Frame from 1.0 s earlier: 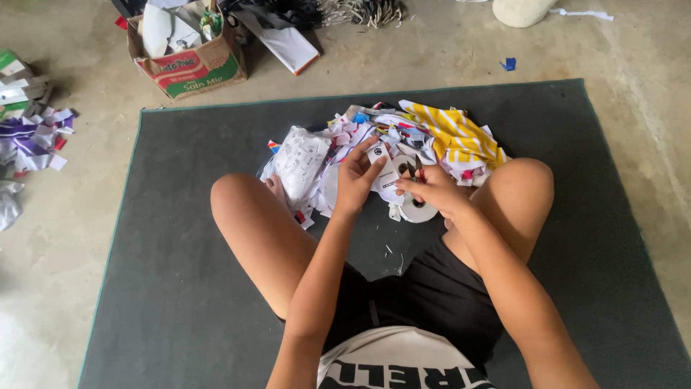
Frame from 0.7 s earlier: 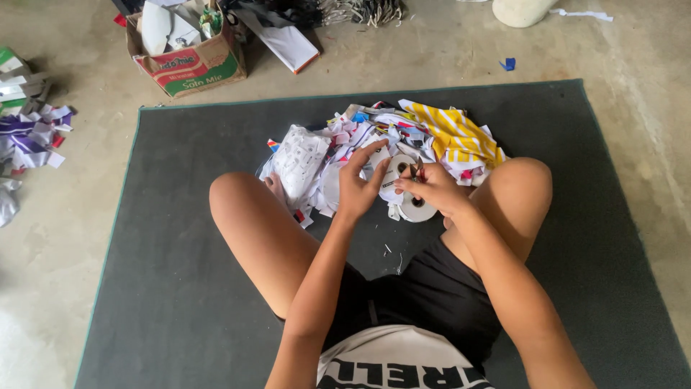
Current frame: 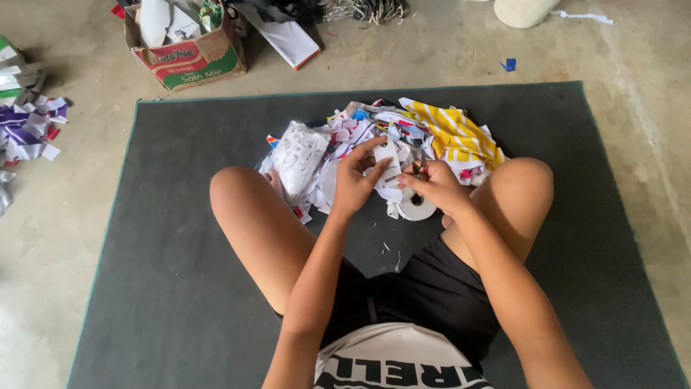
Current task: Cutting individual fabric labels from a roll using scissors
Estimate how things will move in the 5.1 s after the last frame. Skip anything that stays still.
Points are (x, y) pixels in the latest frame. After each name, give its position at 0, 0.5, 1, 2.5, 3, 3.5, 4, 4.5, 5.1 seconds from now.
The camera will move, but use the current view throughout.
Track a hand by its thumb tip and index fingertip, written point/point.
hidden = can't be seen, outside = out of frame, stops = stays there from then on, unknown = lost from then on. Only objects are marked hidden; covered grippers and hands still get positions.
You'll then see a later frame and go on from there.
white printed label strip: (389, 165) (400, 173) (401, 170) (402, 188) stops
small dark snip scissors: (420, 170) (433, 159) (435, 163) (421, 169) stops
left hand: (386, 161)/(381, 135) (402, 180)/(397, 141) (406, 183)/(404, 145) (409, 185)/(411, 160) (409, 185)/(411, 160) stops
right hand: (397, 177)/(400, 178) (417, 153)/(432, 167) (409, 172)/(411, 176) (425, 173)/(429, 170) stops

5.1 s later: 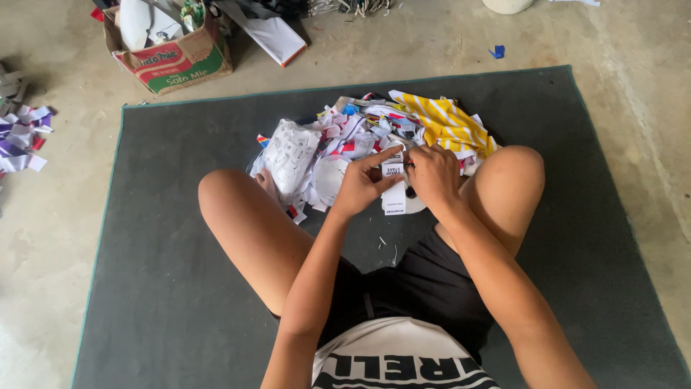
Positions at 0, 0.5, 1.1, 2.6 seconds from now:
white printed label strip: (393, 185) (393, 185) (392, 180) (381, 161)
small dark snip scissors: (408, 162) (408, 161) (425, 144) (412, 165)
left hand: (398, 179)/(396, 151) (398, 179)/(397, 152) (396, 177)/(394, 146) (386, 162)/(378, 129)
right hand: (412, 168)/(416, 164) (411, 168)/(414, 164) (401, 151)/(405, 157) (391, 175)/(399, 182)

